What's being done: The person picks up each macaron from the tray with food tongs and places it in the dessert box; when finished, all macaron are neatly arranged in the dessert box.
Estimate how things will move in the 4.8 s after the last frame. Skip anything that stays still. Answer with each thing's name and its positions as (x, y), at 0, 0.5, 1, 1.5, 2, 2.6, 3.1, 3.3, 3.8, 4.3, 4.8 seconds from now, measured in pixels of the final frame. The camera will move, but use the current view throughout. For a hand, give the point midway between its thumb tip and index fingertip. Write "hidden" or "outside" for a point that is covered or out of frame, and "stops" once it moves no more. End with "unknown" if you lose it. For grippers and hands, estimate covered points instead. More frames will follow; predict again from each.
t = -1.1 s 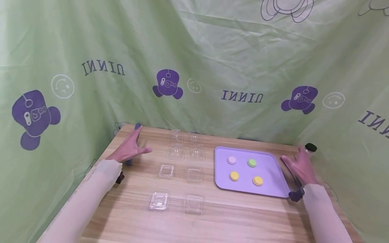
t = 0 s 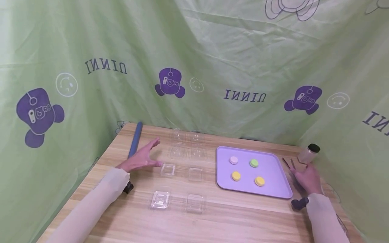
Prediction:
metal food tongs: (293, 169) (293, 169) (294, 170) (294, 169) (294, 168) (296, 163) (294, 156) (289, 152) (274, 148) (258, 148) (249, 156)
left hand: (160, 152) (161, 159) (163, 164) (165, 166) stops
right hand: (301, 167) (301, 173) (297, 174) (295, 172) (298, 171) (298, 163) (294, 157) (292, 155) (278, 150) (263, 151) (253, 160)

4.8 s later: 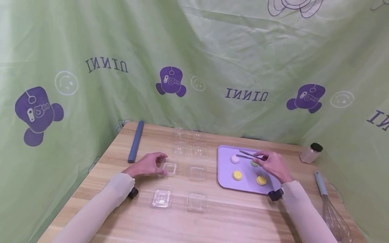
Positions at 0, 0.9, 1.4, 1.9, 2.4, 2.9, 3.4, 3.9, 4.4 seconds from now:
metal food tongs: (250, 155) (245, 160) (244, 160) (248, 156) (247, 148) (239, 143) (224, 141) (205, 144) (187, 152)
pink macaron: (235, 159) (235, 158) (235, 158) (238, 153) (238, 142) (229, 137) (213, 136) (194, 139) (176, 150)
right hand: (254, 159) (248, 164) (248, 164) (252, 160) (251, 151) (243, 146) (227, 144) (207, 146) (189, 154)

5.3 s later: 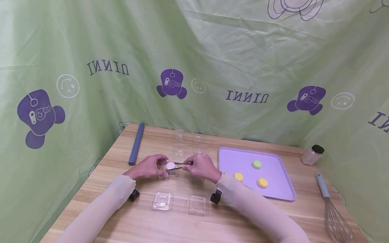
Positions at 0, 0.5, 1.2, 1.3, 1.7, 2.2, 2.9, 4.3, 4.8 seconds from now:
metal food tongs: (180, 166) (179, 168) (178, 168) (178, 168) (179, 168) (180, 166) (195, 153) (247, 139) (256, 143)
left hand: (168, 169) (168, 169) (168, 169) (168, 169) (168, 169) (167, 169) (173, 161) (196, 173) (195, 173)
right hand: (182, 168) (181, 170) (180, 171) (180, 171) (181, 171) (183, 169) (197, 155) (251, 142) (261, 146)

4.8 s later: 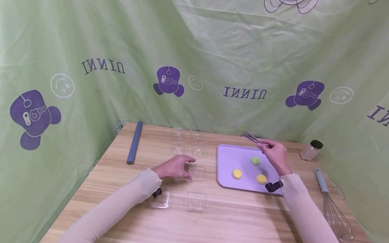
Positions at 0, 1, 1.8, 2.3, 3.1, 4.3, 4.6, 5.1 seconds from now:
metal food tongs: (255, 140) (266, 162) (265, 164) (266, 162) (267, 147) (245, 139) (238, 141) (228, 148)
green macaron: (255, 161) (255, 161) (256, 160) (258, 157) (257, 139) (234, 132) (227, 134) (216, 142)
right hand: (260, 143) (270, 165) (269, 168) (271, 165) (271, 149) (249, 142) (242, 144) (231, 151)

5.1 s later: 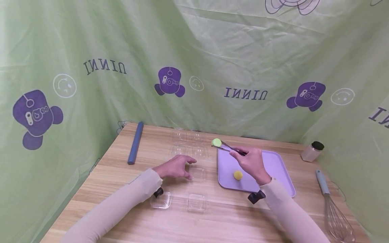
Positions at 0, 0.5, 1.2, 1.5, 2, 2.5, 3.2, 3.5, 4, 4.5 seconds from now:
metal food tongs: (229, 148) (219, 157) (209, 168) (207, 169) (207, 170) (206, 170) (209, 165) (215, 158) (229, 151) (249, 153)
green macaron: (216, 142) (207, 153) (198, 167) (196, 169) stops
right hand: (231, 151) (222, 160) (212, 171) (210, 172) (209, 173) (209, 172) (213, 167) (218, 162) (232, 155) (252, 156)

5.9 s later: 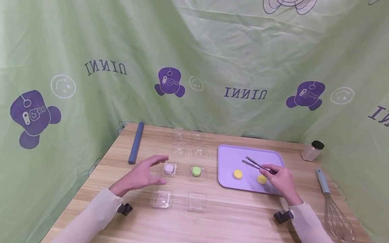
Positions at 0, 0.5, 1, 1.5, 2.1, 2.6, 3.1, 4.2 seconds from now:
metal food tongs: (258, 166) (254, 170) (250, 174) (249, 175) (249, 176) (249, 176) (249, 176) (252, 163)
yellow macaron: (238, 174) (238, 174) (238, 174) (238, 174) (238, 174) (238, 173) (238, 173) (241, 158)
left hand: (167, 170) (158, 186) (159, 192) (160, 194) stops
right hand: (262, 170) (259, 174) (255, 178) (254, 179) (254, 180) (253, 181) (253, 181) (255, 168)

